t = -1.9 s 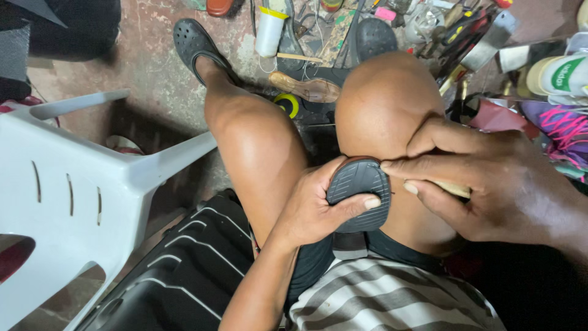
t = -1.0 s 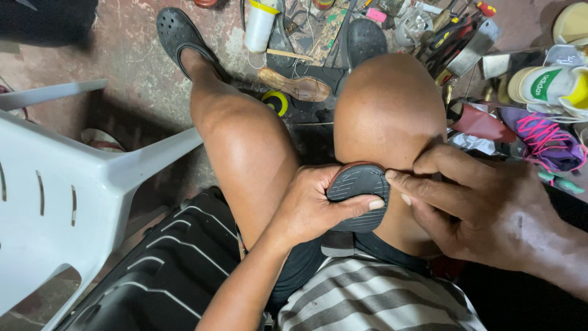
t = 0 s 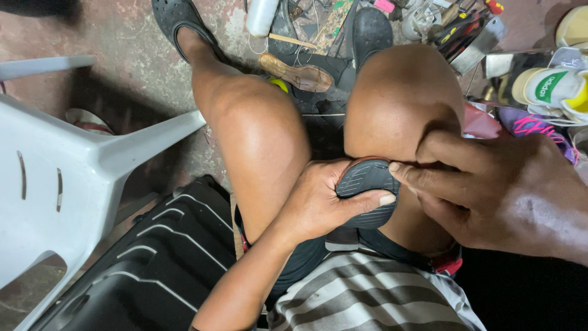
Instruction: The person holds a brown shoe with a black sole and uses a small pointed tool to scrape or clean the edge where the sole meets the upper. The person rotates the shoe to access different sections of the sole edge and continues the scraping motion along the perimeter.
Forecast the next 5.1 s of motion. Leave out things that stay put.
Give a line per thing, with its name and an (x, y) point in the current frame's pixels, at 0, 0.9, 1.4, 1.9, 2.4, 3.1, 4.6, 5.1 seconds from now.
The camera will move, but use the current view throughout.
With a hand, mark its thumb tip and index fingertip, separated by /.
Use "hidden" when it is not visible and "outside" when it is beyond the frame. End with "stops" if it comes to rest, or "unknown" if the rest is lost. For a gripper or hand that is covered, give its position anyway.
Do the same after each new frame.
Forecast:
brown shoe with black sole: (364, 196) (366, 196) (373, 197) (368, 191) (366, 188) (368, 191) (361, 164) (357, 164)
small pointed tool with wooden handle: hidden hidden hidden (453, 160) (457, 168) (463, 179) hidden (450, 136)
left hand: (387, 200)/(387, 177) (388, 202)/(389, 178) (392, 207)/(386, 176) (387, 193)/(389, 174) (385, 191)/(384, 175) (384, 198)/(379, 177) (384, 162)/(379, 149) (383, 157)/(377, 144)
right hand: (419, 189)/(402, 176) (419, 182)/(403, 167) (436, 199)/(419, 176) (425, 186)/(408, 167) (421, 179)/(405, 162) (426, 181)/(411, 161) (424, 165)/(414, 142) (421, 158)/(407, 133)

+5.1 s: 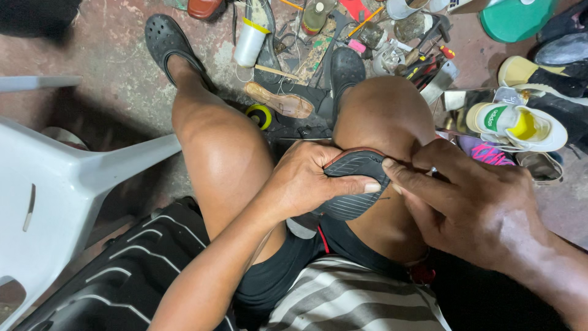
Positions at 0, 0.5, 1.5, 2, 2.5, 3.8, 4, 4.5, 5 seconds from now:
brown shoe with black sole: (347, 193) (347, 198) (341, 206) (338, 206) (336, 205) (341, 207) stops
small pointed tool with wooden handle: (430, 173) (449, 197) (436, 216) (432, 214) hidden (428, 191) (448, 203) (440, 209) (444, 221)
left hand: (371, 188)/(365, 175) (370, 191)/(354, 181) (364, 203)/(346, 181) (364, 201)/(348, 185) (361, 199)/(346, 182) (363, 201)/(355, 185) (365, 207)/(356, 186) stops
right hand: (405, 190)/(393, 168) (412, 185)/(395, 167) (403, 200)/(395, 180) (399, 199)/(391, 181) (400, 197)/(387, 180) (406, 197)/(395, 181) (418, 202)/(402, 181) (418, 209)/(400, 180) (407, 206)/(401, 182)

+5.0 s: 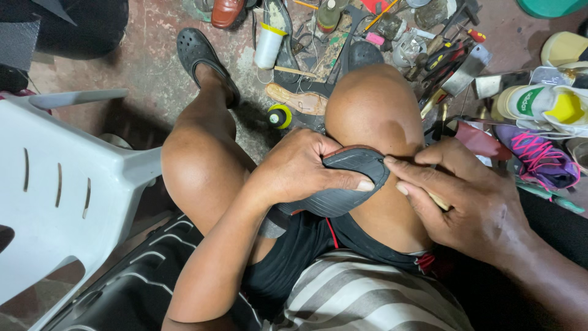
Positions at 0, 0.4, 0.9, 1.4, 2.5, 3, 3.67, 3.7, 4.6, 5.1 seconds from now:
brown shoe with black sole: (338, 193) (339, 192) (337, 192) (336, 193) (337, 194) (336, 191) (345, 198) (346, 198) (333, 199) (317, 192)
small pointed tool with wooden handle: (437, 200) (435, 195) hidden hidden (430, 200) (423, 162) (432, 154) (431, 155) (397, 165) (367, 145)
left hand: (361, 188)/(356, 168) (361, 187)/(353, 171) (360, 186)/(355, 167) (362, 187)/(357, 168) (352, 186)/(332, 183) (352, 181)/(344, 178) (360, 187)/(350, 182) (361, 187)/(350, 183) (340, 193)/(325, 167) (310, 162)/(299, 149)
right hand: (402, 187)/(392, 162) (404, 182)/(388, 161) (401, 182)/(381, 162) (397, 179)/(377, 158) (396, 187)/(383, 164) (401, 179)/(381, 161) (408, 183)/(387, 160) (408, 185)/(388, 161) (368, 176)/(380, 146) (347, 162)/(353, 132)

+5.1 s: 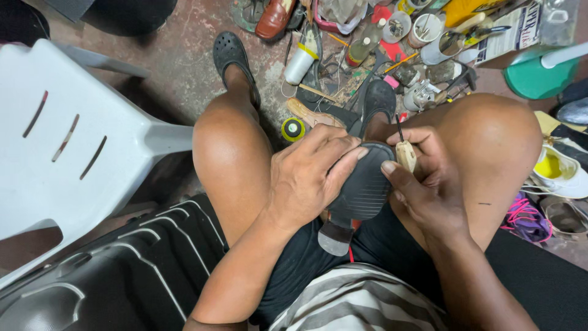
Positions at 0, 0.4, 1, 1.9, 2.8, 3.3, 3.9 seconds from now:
brown shoe with black sole: (356, 188) (352, 175) (374, 181) stops
small pointed tool with wooden handle: (405, 154) (405, 146) (434, 161) (461, 209) (469, 180) hidden hidden
left hand: (362, 156)/(354, 143) (334, 128)/(332, 127) (378, 185)/(371, 165) (388, 182)/(374, 173) (393, 180)/(381, 170) (391, 180)/(383, 170) (394, 176)/(384, 169)
right hand: (383, 167)/(393, 141) (386, 159)/(393, 135) (416, 170)/(425, 145) (432, 195)/(437, 173) (442, 191)/(436, 170) (439, 186)/(429, 165) (444, 186)/(432, 163)

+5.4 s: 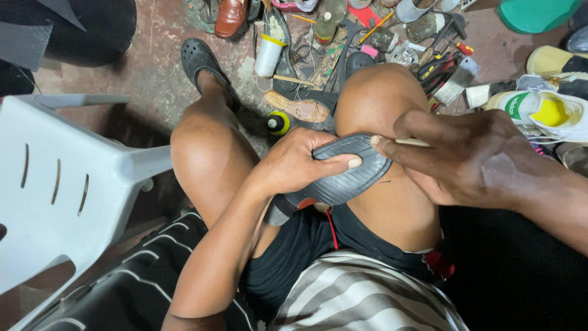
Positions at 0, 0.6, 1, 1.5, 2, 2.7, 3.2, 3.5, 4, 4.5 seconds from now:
brown shoe with black sole: (338, 179) (341, 183) (339, 180) (351, 175) (349, 185) (314, 168) (284, 142) (295, 137) (335, 137) (342, 166)
small pointed tool with wooden handle: (412, 143) (441, 180) (428, 163) (412, 142) (398, 137) (392, 146) (401, 174) (414, 162) (479, 111) (463, 94)
left hand: (352, 166)/(349, 161) (356, 172)/(345, 171) (354, 169)/(343, 169) (347, 162)/(342, 147) (326, 156)/(349, 162) (264, 141)/(297, 133) (208, 139)/(253, 125) (216, 149)/(253, 125) (214, 158)/(263, 134) (279, 126)/(340, 131)
right hand: (403, 163)/(377, 138) (412, 168)/(395, 152) (405, 168)/(388, 147) (392, 153)/(397, 125) (385, 145)/(385, 121) (385, 148)/(374, 126) (363, 208)/(378, 145) (364, 183)/(391, 125) (437, 157)/(449, 87) (439, 158)/(411, 73)

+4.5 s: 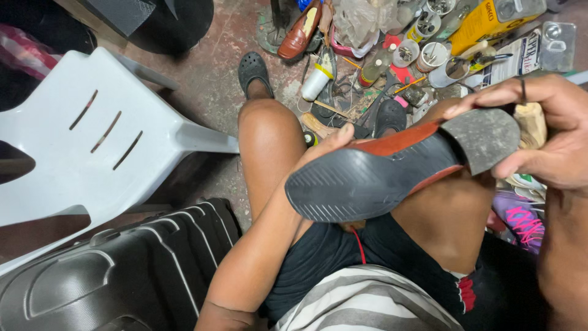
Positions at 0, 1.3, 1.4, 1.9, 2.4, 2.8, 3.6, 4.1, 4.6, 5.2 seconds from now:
brown shoe with black sole: (397, 168) (361, 121) (359, 122) (369, 122) (370, 126) (370, 130) (368, 131) (370, 131) (371, 127) (369, 125)
small pointed tool with wooden handle: (530, 123) (434, 173) (434, 172) (436, 165) (438, 168) (436, 193) (415, 221) (410, 223) (404, 221) (406, 221)
left hand: (349, 122)/(393, 144) (324, 93)/(353, 91) (324, 94)/(354, 91) (337, 92)/(361, 95) (346, 99)/(364, 103) (345, 104)/(360, 107) (345, 104)/(362, 106) (345, 104)/(366, 110) (341, 103)/(363, 108) (336, 103)/(359, 102)
right hand: (495, 172)/(490, 99) (395, 178)/(414, 146) (397, 176)/(416, 145) (406, 164)/(419, 134) (400, 168)/(424, 134) (418, 186)/(433, 157) (397, 212)/(399, 194) (390, 208)/(391, 189) (384, 205)/(384, 185) (386, 209)/(385, 186)

